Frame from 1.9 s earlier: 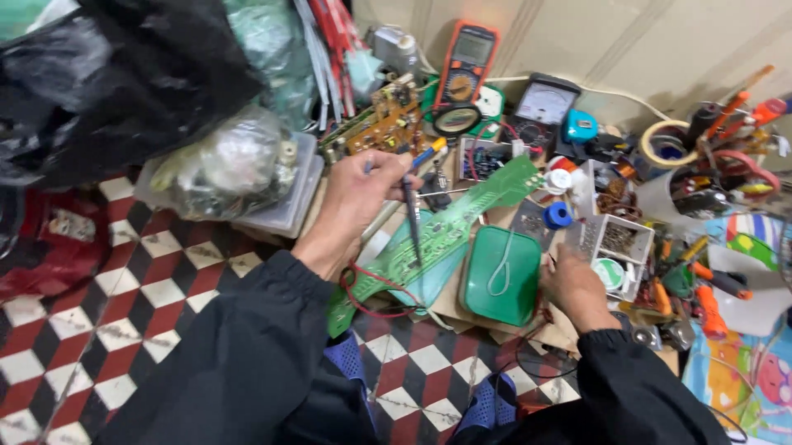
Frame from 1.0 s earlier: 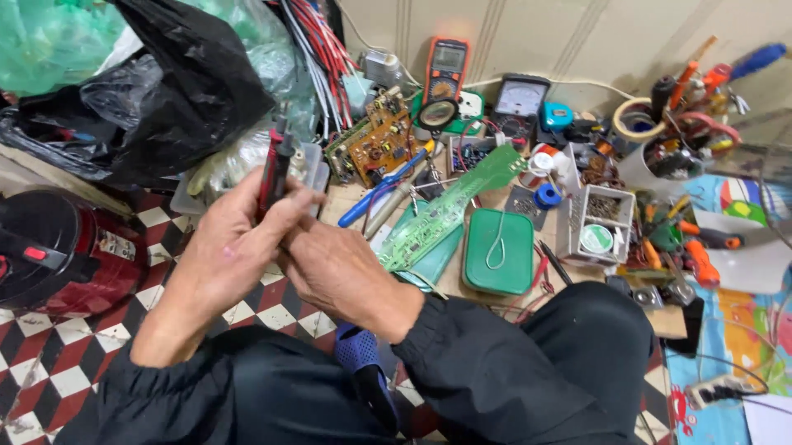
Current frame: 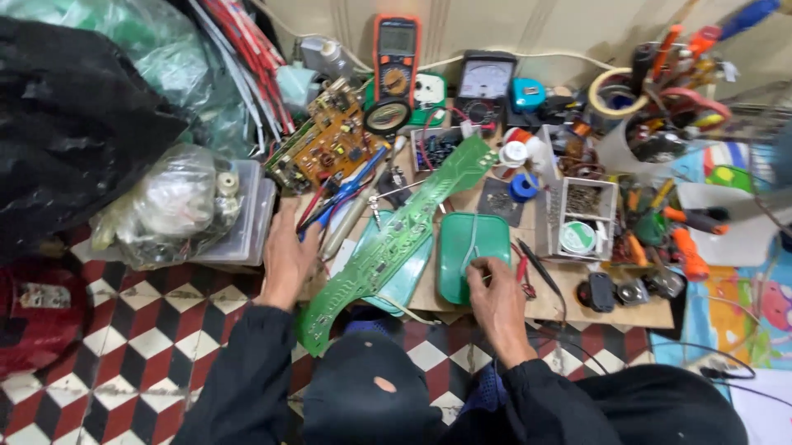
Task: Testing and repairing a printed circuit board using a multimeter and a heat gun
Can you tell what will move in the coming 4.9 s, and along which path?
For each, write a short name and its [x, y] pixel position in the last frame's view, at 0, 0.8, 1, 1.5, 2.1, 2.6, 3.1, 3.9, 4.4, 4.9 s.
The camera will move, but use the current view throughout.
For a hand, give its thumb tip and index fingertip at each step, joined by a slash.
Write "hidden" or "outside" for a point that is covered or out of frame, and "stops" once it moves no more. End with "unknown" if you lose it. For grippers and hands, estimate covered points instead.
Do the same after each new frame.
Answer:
long green circuit board with orange underside: [402, 231] [402, 218] [396, 223] [391, 233] [431, 202] [422, 220] [444, 231] [441, 239] [439, 240] [434, 243]
red and black multimeter probes with leads: [318, 201] [312, 183] stops
left hand: [317, 231]/[299, 202] [342, 299]/[326, 253] [339, 297]/[327, 253] [319, 307]/[313, 262] [273, 260]/[251, 204] [364, 307]/[367, 277] [382, 298]/[384, 282] [377, 302]/[378, 290] [375, 299]/[384, 296] [382, 301]/[385, 299]
right hand: [470, 270]/[469, 267] [407, 303]/[409, 295] [400, 304]/[400, 296] [403, 244]/[404, 251] [422, 230]/[429, 237] [429, 248]/[433, 254] [443, 261]/[445, 264] [439, 271]/[440, 274] stops

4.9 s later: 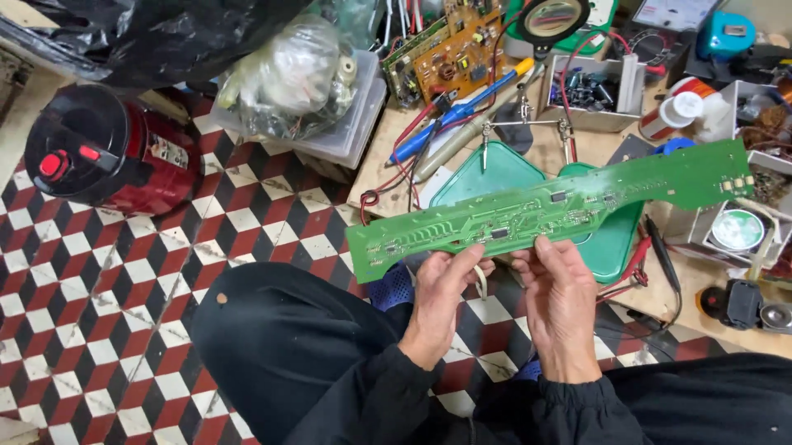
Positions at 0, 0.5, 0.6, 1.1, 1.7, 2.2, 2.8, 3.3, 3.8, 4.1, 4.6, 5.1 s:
long green circuit board with orange underside: [547, 210] [529, 214] [528, 214] [532, 214] [540, 217] [536, 220] [539, 220] [539, 220] [541, 219] [541, 219] [545, 219] [551, 217]
left hand: [478, 251]/[479, 251] [483, 247]/[482, 244] [479, 240]/[480, 238] [477, 241]/[475, 232] [485, 250]/[475, 236] [484, 256]/[473, 241] [490, 255]/[474, 241] [486, 253]/[486, 249] [485, 261]/[485, 256] [486, 262]/[485, 256] [484, 259]/[486, 259] [483, 259]/[479, 262]
right hand: [545, 240]/[543, 248] [524, 247]/[522, 250] [522, 247]/[522, 251] [526, 249]/[524, 249] [533, 248]/[530, 249] [532, 249]/[532, 252] [536, 249]/[535, 252] [538, 250]/[535, 251] [538, 251]/[533, 251] [537, 251]/[534, 249] [542, 248]/[537, 245] [545, 248]/[541, 243]

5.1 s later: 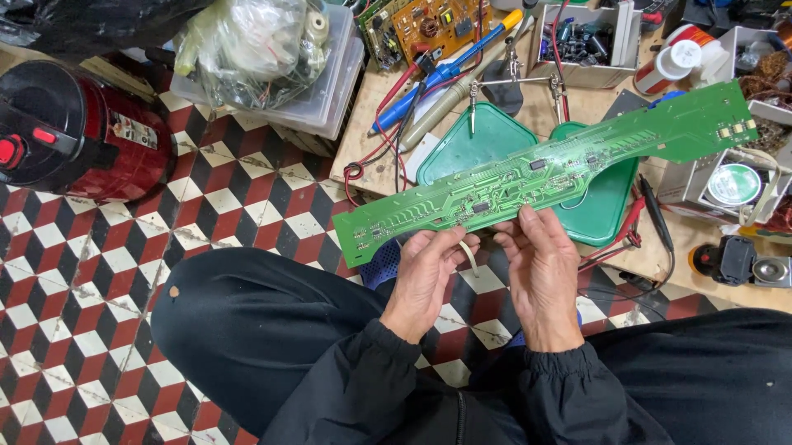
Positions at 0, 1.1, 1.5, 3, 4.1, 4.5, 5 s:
left hand: [464, 227]/[461, 231] [466, 227]/[466, 229] [465, 229]/[467, 228] [463, 230]/[453, 216] [466, 229]/[455, 212] [467, 227]/[459, 214] [461, 222]/[454, 223]

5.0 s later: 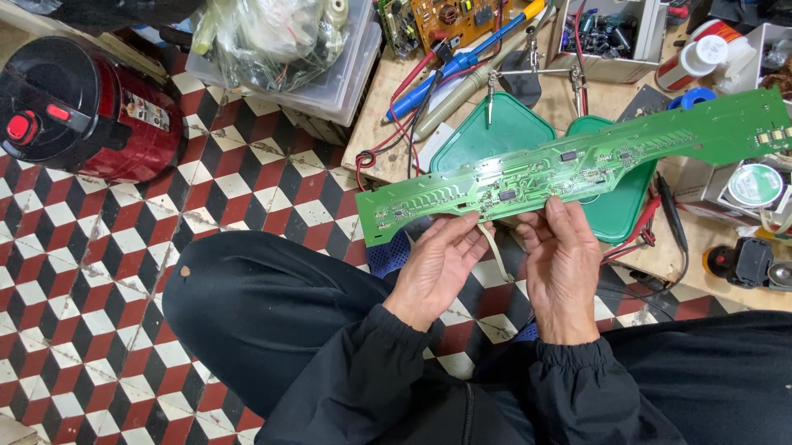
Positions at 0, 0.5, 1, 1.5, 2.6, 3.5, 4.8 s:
long green circuit board with orange underside: [563, 169] [582, 164] [552, 153] [547, 160] [547, 160] [547, 160] [669, 94]
left hand: [474, 215]/[466, 216] [463, 211]/[469, 206] [459, 209]/[471, 199] [462, 211]/[475, 200] [510, 223]/[541, 215] [546, 245]/[551, 203] [516, 189]/[496, 112]
right hand: [555, 200]/[552, 201] [574, 194]/[569, 195] [562, 185]/[556, 184] [576, 164]/[540, 142] [600, 164]/[529, 125] [590, 172]/[575, 134] [655, 133]/[646, 153]

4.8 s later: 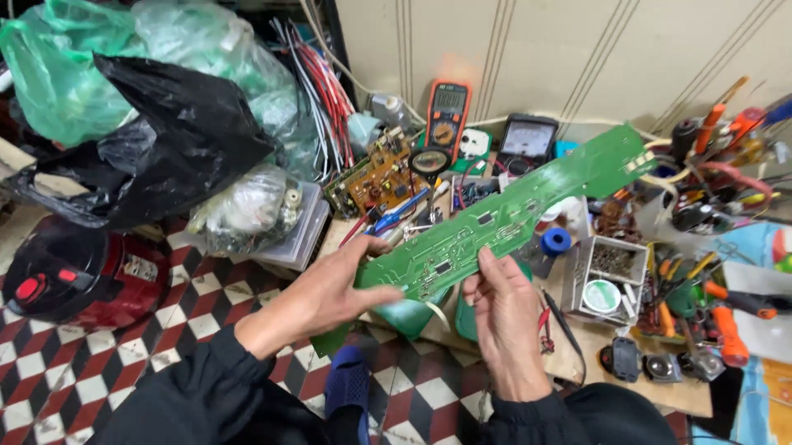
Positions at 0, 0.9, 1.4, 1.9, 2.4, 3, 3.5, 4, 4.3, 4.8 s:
long green circuit board with orange underside: [485, 232] [484, 185] [480, 190] [482, 192] [478, 197] [449, 211] [440, 224] stops
left hand: [398, 300]/[385, 249] [417, 219]/[431, 204] [418, 223]/[431, 205] [422, 227]/[432, 210] [417, 232]/[430, 214] [421, 214]/[433, 194] [416, 214]/[428, 214] [418, 215]/[424, 226] [416, 227]/[429, 224] [412, 229]/[433, 218]
right hand: [487, 255]/[486, 268] [499, 198]/[493, 204] [494, 200]/[490, 210] [493, 200]/[488, 211] [487, 206]/[479, 211] [462, 228]/[451, 231] [451, 240]/[438, 244] stops

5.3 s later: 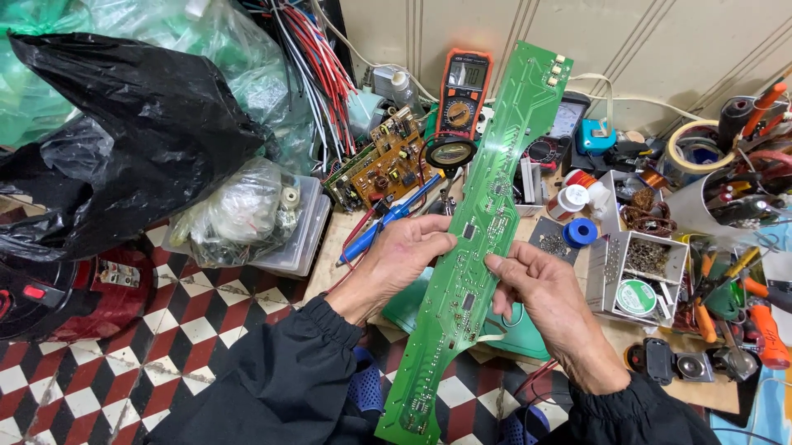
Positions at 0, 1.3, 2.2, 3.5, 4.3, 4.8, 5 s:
long green circuit board with orange underside: [478, 242] [472, 246] [475, 240] [462, 208] [490, 211] stops
left hand: [452, 245]/[465, 224] [453, 235]/[458, 240] [459, 243]/[469, 228] [442, 173]/[423, 131] [429, 190]/[447, 187] [424, 192]/[440, 197] [409, 187]/[420, 187]
right hand: [491, 260]/[487, 268] [486, 269]/[475, 269] [486, 263]/[479, 267] [487, 279]/[477, 255] [509, 272]/[513, 244] [509, 267]/[512, 244] [484, 271]/[493, 240]

